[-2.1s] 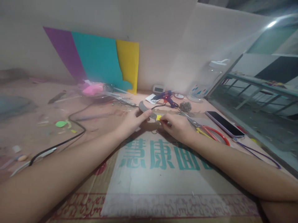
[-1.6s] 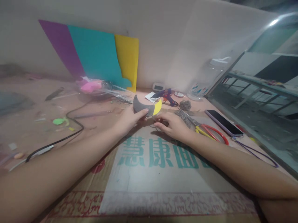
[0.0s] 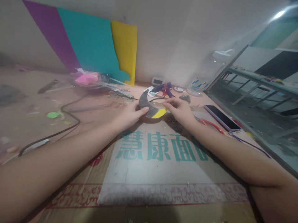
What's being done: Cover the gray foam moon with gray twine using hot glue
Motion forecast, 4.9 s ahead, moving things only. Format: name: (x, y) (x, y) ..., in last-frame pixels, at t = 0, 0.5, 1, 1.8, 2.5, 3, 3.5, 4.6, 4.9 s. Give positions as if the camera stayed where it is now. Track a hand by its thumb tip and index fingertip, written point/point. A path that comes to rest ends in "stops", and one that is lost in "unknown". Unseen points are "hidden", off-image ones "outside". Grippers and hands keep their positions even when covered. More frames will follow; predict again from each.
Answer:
loose gray twine: (173, 122) (174, 122) (186, 111) (186, 112) (187, 112) hidden hidden (186, 110) (186, 112)
left hand: (151, 108)/(151, 106) (152, 108)/(151, 107) (149, 104)/(150, 104) (153, 108)/(149, 115) (153, 109)/(151, 112) (152, 109)/(149, 114) (152, 109)/(148, 114) (150, 108)/(146, 102) (148, 109)/(147, 106)
right hand: (164, 104)/(163, 104) (165, 103)/(160, 100) (159, 111)/(158, 113) (161, 108)/(159, 112) (158, 111)/(155, 111) (159, 110)/(160, 113) (159, 111)/(157, 112) (158, 113)/(159, 115) (158, 115)/(158, 117)

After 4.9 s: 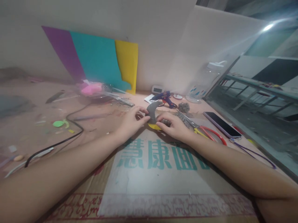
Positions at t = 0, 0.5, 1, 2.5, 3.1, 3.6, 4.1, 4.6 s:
gray and yellow foam crescent moon: (153, 115) (152, 113) (150, 114) (154, 115) (157, 121) (157, 125) (155, 118) (156, 121)
left hand: (149, 118)/(147, 115) (148, 113)/(147, 115) (149, 114)/(148, 118) (153, 120)/(152, 120) (153, 120)/(150, 127) (153, 123)/(154, 126) (152, 118)/(152, 122) (154, 121)/(151, 116)
right hand: (157, 123)/(157, 125) (158, 121)/(158, 123) (158, 120)/(157, 121) (157, 121)/(156, 123) (158, 120)/(159, 120) (161, 115)/(158, 116) (157, 120)/(155, 118) (157, 121)/(153, 119)

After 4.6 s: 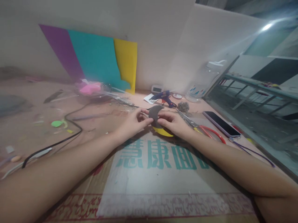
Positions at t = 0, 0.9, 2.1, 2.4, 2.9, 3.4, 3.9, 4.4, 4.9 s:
gray and yellow foam crescent moon: (156, 120) (151, 120) (153, 117) (152, 116) (151, 115) (150, 113) (152, 117) (145, 121) (148, 117)
loose gray twine: hidden (165, 129) (167, 128) (167, 127) (175, 124) (176, 124) (167, 126) (179, 119) (180, 119)
left hand: (154, 120)/(150, 116) (149, 112)/(146, 122) (151, 117)/(148, 123) (151, 116)/(146, 121) (149, 114)/(144, 120) (149, 114)/(144, 118) (149, 115)/(145, 121) (152, 123)/(153, 114) (154, 121)/(155, 116)
right hand: (157, 120)/(152, 118) (156, 120)/(158, 125) (159, 115)/(161, 122) (162, 111)/(160, 121) (178, 107)/(175, 111) (182, 112)/(182, 114) (161, 107)/(156, 115) (154, 126)/(146, 119) (156, 125)/(151, 121)

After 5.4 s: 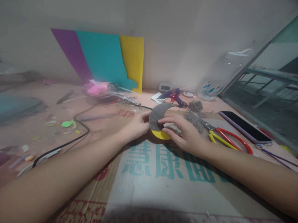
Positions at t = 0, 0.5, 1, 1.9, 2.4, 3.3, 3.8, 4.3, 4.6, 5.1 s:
blue hot glue gun: (173, 95) (173, 95) (173, 95) (173, 95) (173, 95) (173, 95) (173, 95) (173, 94) (172, 96) (188, 94)
loose gray twine: (194, 122) (194, 122) (179, 131) (178, 130) (179, 130) (187, 128) (187, 126) stops
left hand: (162, 124)/(165, 117) (157, 120)/(161, 115) (159, 116)/(154, 121) (158, 116)/(151, 123) (159, 117)/(152, 123) (157, 116)/(152, 120) (155, 113)/(151, 119) (155, 114)/(152, 120) (155, 114)/(151, 120) (154, 112)/(149, 119)
right hand: (165, 129)/(159, 124) (164, 128)/(159, 120) (168, 116)/(164, 122) (172, 116)/(171, 112) (172, 118)/(173, 113) (176, 107)/(176, 111) (182, 103)/(180, 105) (174, 103)/(175, 99) (171, 102)/(174, 100) (178, 100)/(177, 104)

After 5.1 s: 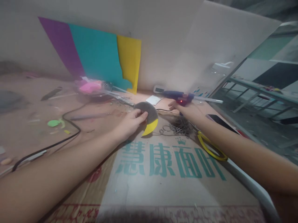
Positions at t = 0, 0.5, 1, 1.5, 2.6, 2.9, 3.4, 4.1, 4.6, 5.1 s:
blue hot glue gun: (180, 97) (192, 116) (186, 124) (181, 128) (176, 128) (175, 128) (176, 128) (176, 127) (178, 125) (178, 123)
right hand: (171, 103)/(170, 106) (179, 119)/(179, 121) (174, 130)/(175, 127) (170, 133)/(175, 133) (166, 133)/(170, 133) (166, 133)/(170, 133) (167, 132)/(169, 130) (167, 133)/(170, 132) (168, 129)/(170, 128) (169, 127)/(171, 125)

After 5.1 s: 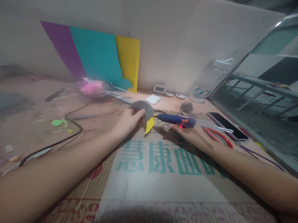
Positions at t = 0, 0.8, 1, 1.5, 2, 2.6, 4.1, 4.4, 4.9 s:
blue hot glue gun: (177, 121) (178, 118) (180, 118) (178, 118) (194, 101) (173, 90) (181, 116) stops
right hand: (168, 125)/(170, 124) (170, 122)/(172, 122) (171, 121)/(170, 120) (170, 122)/(169, 120) (185, 103)/(179, 107) (168, 94)/(168, 99) (173, 121)/(171, 118) stops

